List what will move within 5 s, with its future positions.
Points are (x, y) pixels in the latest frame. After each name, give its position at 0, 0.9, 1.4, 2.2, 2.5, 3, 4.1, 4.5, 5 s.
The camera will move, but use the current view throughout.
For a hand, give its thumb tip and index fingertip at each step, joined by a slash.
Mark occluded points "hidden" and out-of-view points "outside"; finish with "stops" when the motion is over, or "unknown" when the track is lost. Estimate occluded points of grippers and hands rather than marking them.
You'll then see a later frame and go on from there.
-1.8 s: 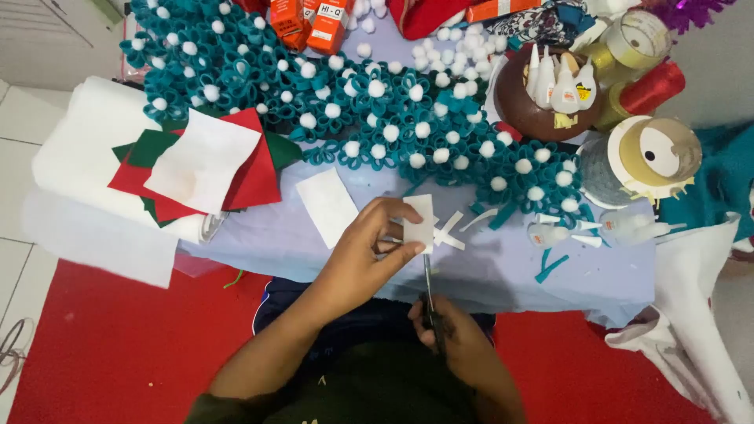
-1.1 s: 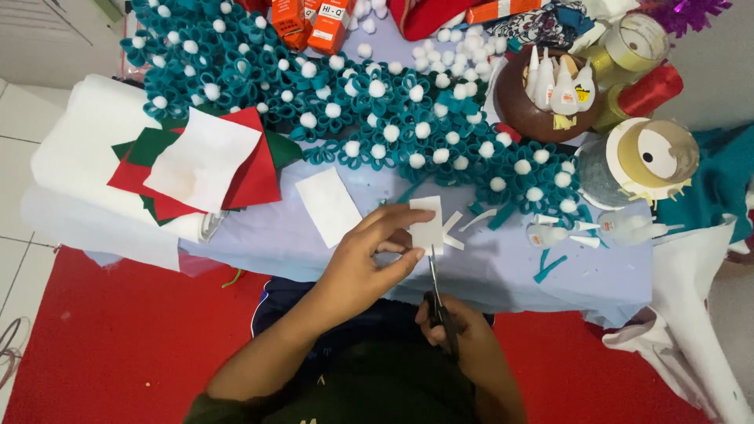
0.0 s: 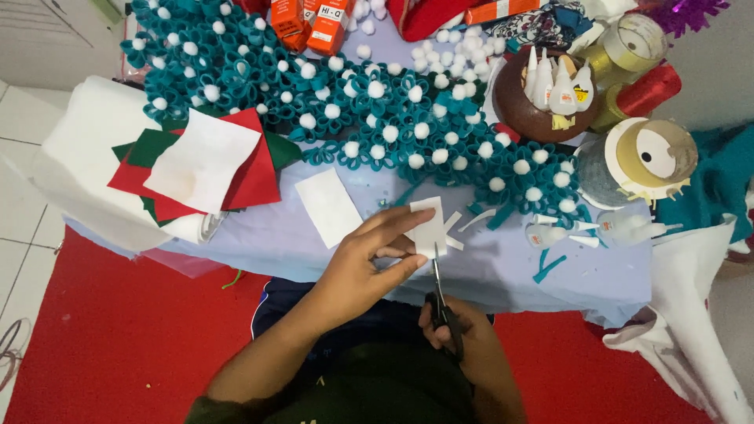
black-handled scissors: (442, 303) (442, 301) (438, 304) (443, 301) (443, 297) (444, 298) (447, 295) (448, 284) (435, 305)
small white felt piece: (429, 227) (429, 225) (428, 228) (433, 241) (433, 237) (433, 243) (438, 258) (434, 249) (430, 230)
left hand: (421, 263)/(429, 215) (420, 261)/(429, 212) (421, 265)/(428, 212) (424, 276)/(437, 221) (425, 273)/(437, 217) (425, 278)/(437, 216) (433, 291)/(426, 295) (427, 273)/(437, 229) (421, 258)/(433, 217)
right hand: (434, 321)/(421, 327) (438, 321)/(425, 330) (438, 327)/(420, 329) (438, 320)/(424, 329) (435, 316)/(424, 326) (439, 320)/(422, 327) (445, 311)/(426, 320) (451, 299)/(420, 307) (424, 331)/(416, 324)

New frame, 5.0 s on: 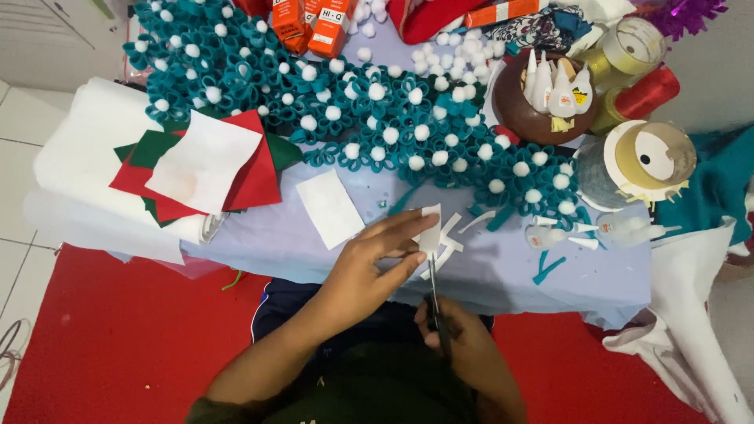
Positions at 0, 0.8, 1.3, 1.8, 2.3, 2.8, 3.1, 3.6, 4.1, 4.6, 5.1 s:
black-handled scissors: (435, 306) (436, 300) (434, 302) (438, 302) (437, 304) (439, 301) (438, 297) (441, 297) (444, 295) (447, 296) (447, 272)
small white felt piece: (430, 231) (431, 226) (431, 227) (435, 228) (435, 231) (436, 243) (436, 240) (439, 251) (440, 257) (442, 263) (428, 236)
left hand: (421, 258)/(433, 218) (426, 260)/(434, 213) (426, 259)/(435, 214) (430, 259)/(438, 214) (428, 264)/(436, 216) (433, 276)/(443, 234) (430, 274)/(437, 222) (435, 282)/(448, 259) (439, 287)/(446, 226) (439, 297)/(445, 225) (427, 261)/(426, 203)
right hand: (424, 331)/(416, 325) (429, 319)/(421, 325) (430, 321)/(416, 329) (434, 319)/(427, 334) (431, 322)/(423, 335) (433, 321)/(427, 331) (435, 321)/(427, 332) (436, 317)/(427, 323) (438, 311)/(430, 323) (441, 309)/(421, 308) (462, 276)/(424, 286)

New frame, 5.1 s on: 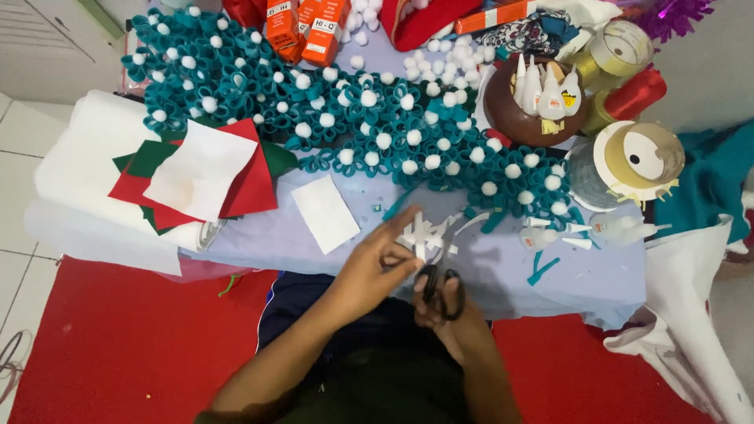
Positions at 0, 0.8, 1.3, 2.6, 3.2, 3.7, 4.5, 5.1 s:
black-handled scissors: (439, 274) (462, 293) (474, 292) (437, 286) (468, 288) (440, 283) (430, 318) (430, 307)
larger white felt rectangle: (324, 214) (324, 214) (324, 214) (324, 214) (326, 213) (378, 244) (350, 216) (379, 227)
left hand: (420, 264)/(417, 207) (406, 238)/(425, 228) (427, 275)/(424, 249) (412, 234)/(421, 229) (335, 223)/(308, 177) (379, 250)/(375, 231) (373, 228)/(364, 203) (403, 244)/(397, 216)
right hand: (454, 278)/(418, 289) (478, 295)/(437, 317) (489, 296)/(447, 312) (445, 288)/(419, 311) (508, 300)/(442, 318) (422, 308)/(412, 295) (428, 344)/(402, 324) (428, 332)/(411, 325)

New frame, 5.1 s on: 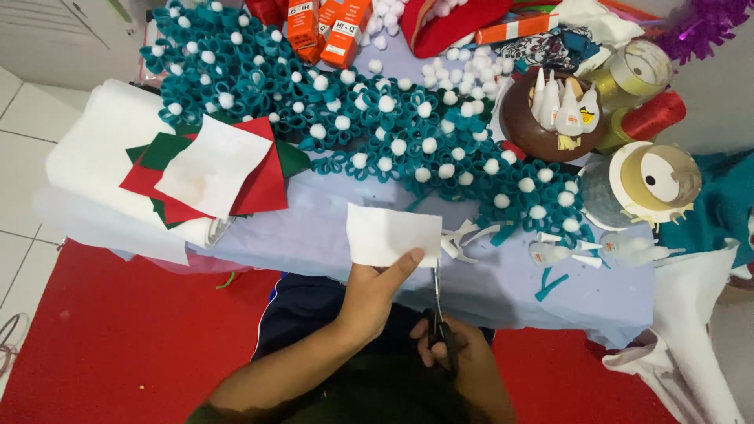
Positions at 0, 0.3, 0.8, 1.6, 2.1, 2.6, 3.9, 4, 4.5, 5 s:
black-handled scissors: (437, 318) (438, 315) (439, 313) (439, 313) (434, 314) (439, 319) (448, 310) stops
larger white felt rectangle: (394, 236) (396, 235) (398, 238) (398, 238) (396, 235) (401, 243) (414, 258) stops
left hand: (417, 254)/(410, 224) (420, 253)/(410, 221) (422, 256)/(415, 224) (423, 255)/(411, 224) (421, 251)/(410, 218) (423, 261)/(410, 228) (438, 279)/(431, 245) (437, 280)/(432, 245) (436, 277)/(429, 242) (440, 283)/(434, 252)
right hand: (434, 343)/(416, 335) (431, 333)/(416, 339) (435, 333)/(418, 336) (432, 331)/(421, 339) (427, 333)/(421, 346) (432, 336)/(419, 343) (445, 328)/(424, 336) (443, 326)/(424, 333) (441, 324)/(430, 339) (450, 325)/(428, 334)

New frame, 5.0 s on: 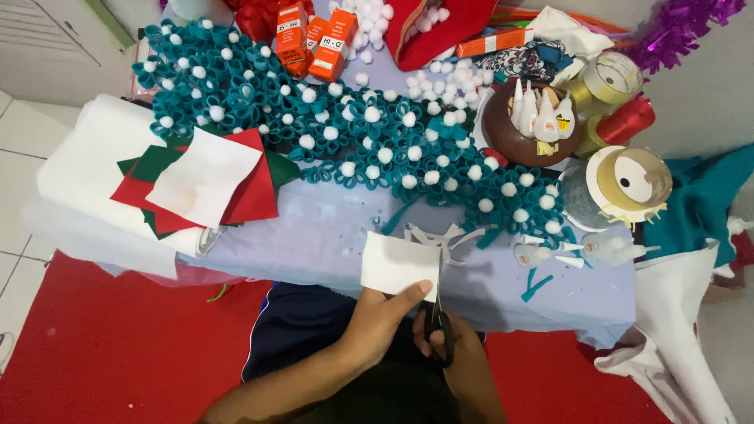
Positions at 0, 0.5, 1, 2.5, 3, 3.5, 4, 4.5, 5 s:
black-handled scissors: (437, 309) (435, 290) (423, 312) (424, 314) (423, 319) (425, 313) (430, 311) (431, 304) (425, 312)
larger white felt rectangle: (401, 266) (399, 249) (384, 230) (390, 241) (395, 243) (394, 246) (399, 249) (401, 242) (396, 249)
left hand: (426, 284)/(421, 255) (422, 266)/(417, 236) (401, 242)/(398, 217) (412, 258)/(408, 232) (414, 261)/(412, 235) (412, 266)/(409, 237) (418, 269)/(417, 239) (420, 261)/(417, 231) (415, 272)/(410, 239)
right hand: (436, 325)/(416, 336) (435, 310)/(422, 320) (420, 336)/(403, 331) (416, 333)/(407, 342) (412, 338)/(402, 345) (419, 332)/(409, 341) (423, 333)/(413, 339) (424, 326)/(416, 337) (419, 338)/(405, 343)

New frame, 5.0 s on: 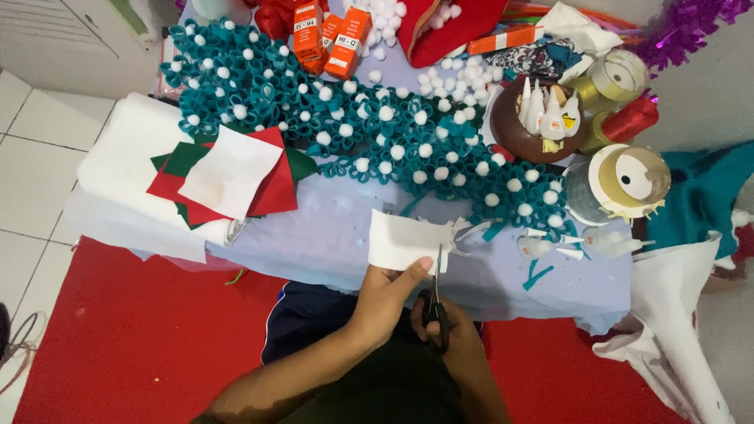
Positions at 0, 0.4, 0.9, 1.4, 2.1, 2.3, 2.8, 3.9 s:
black-handled scissors: (435, 298) (441, 298) (437, 295) (435, 293) (435, 291) (436, 288) (439, 280) (433, 296)
right hand: (429, 321)/(416, 325) (436, 317)/(423, 322) (431, 311)/(424, 320) (434, 306)/(415, 311) (437, 305)/(416, 309) (439, 302)/(419, 309) (436, 290)/(427, 307) (421, 310)/(415, 309)

